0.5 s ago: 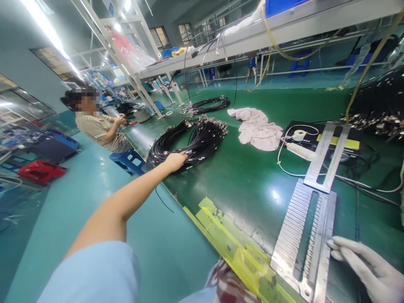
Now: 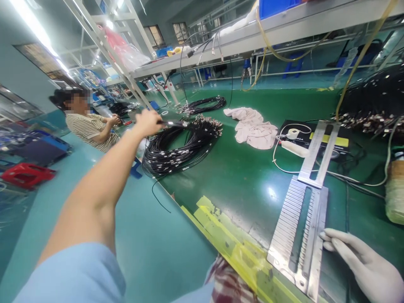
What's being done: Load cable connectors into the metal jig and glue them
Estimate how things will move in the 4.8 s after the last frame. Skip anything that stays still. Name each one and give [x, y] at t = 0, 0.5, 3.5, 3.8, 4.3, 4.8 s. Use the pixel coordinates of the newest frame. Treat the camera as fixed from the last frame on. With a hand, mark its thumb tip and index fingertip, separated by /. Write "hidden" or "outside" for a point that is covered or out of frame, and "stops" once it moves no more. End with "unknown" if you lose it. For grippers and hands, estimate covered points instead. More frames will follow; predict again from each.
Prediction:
looped bundle of black cables: [161, 128] hidden [217, 169] [235, 166] [230, 166] [241, 166]
right hand: [334, 239]/[326, 235] [331, 238]/[320, 232] [268, 230]/[240, 234] [293, 230]/[277, 226] [327, 200]/[317, 196] [346, 221]/[338, 211]

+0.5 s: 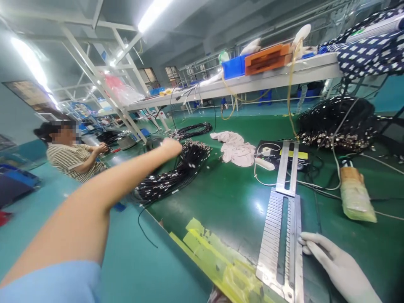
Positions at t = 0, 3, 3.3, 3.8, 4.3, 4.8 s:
looped bundle of black cables: hidden [202, 187] [219, 184] [216, 184] [225, 183] [232, 184]
right hand: [306, 241]/[300, 238] [249, 240]/[227, 252] [269, 235]/[258, 236] [299, 206]/[292, 203] [315, 223]/[309, 215] [312, 224]/[305, 216]

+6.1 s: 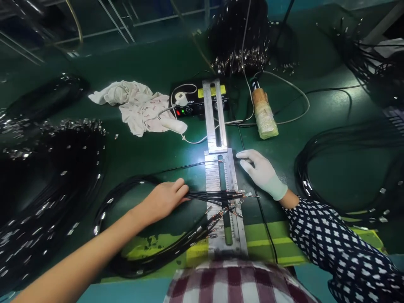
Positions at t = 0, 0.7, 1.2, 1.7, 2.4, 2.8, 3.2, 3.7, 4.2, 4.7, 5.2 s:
looped bundle of black cables: [133, 183] [125, 186] [114, 196] [126, 182] [134, 178] [141, 176] [144, 174] [146, 174] [139, 176] stops
left hand: [188, 196]/[179, 198] [178, 189]/[169, 189] [161, 182]/[156, 183] [202, 176]/[203, 176] [199, 177]/[200, 177] [207, 171]/[212, 171] [207, 169]/[213, 168] [206, 168]/[213, 167] [205, 177]/[212, 170] [216, 169]/[221, 163] [211, 158]/[211, 156]
right hand: [242, 160]/[236, 157] [247, 163]/[241, 161] [261, 152]/[252, 152] [229, 255]/[229, 246] [235, 207]/[228, 202] [242, 155]/[237, 158] [241, 158]/[237, 160] stops

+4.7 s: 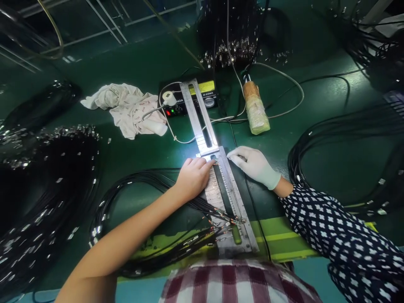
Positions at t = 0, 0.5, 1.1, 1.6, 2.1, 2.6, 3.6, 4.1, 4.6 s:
left hand: [208, 169]/[213, 162] [202, 158]/[203, 155] [205, 136]/[201, 143] [196, 193]/[197, 196] [213, 174]/[214, 175] [196, 168]/[206, 166] [201, 172]/[209, 164] [201, 197]/[203, 196] [195, 174]/[204, 171]
right hand: [231, 156]/[227, 159] [230, 158]/[227, 157] [224, 167]/[223, 163] [235, 166]/[232, 162] stops

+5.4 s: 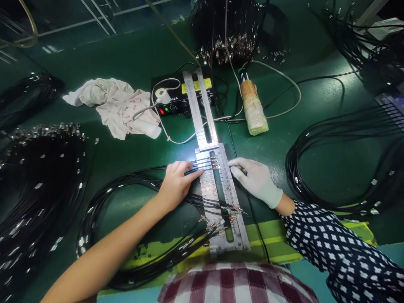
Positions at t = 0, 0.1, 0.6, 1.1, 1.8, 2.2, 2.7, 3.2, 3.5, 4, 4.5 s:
looped bundle of black cables: [125, 181] [125, 181] [119, 186] [123, 183] [126, 181] [128, 181] [123, 184] [123, 184] [119, 188] [119, 195] [117, 199]
left hand: [193, 175]/[203, 171] [192, 178]/[203, 171] [184, 200]/[188, 201] [180, 193]/[182, 194] [196, 178]/[205, 175] [198, 177]/[207, 173] [202, 178]/[207, 173] [191, 175]/[194, 176] [193, 200]/[199, 197] [206, 215]/[219, 211] [208, 216]/[237, 215]
right hand: [234, 167]/[229, 166] [234, 167]/[229, 166] [234, 167]/[229, 166] [234, 167]/[230, 167] [233, 167]/[229, 167] [233, 168]/[229, 167] [234, 169]/[230, 167] [235, 171]/[230, 169] [230, 191]/[233, 202] [226, 199]/[230, 211] [230, 201]/[240, 212]

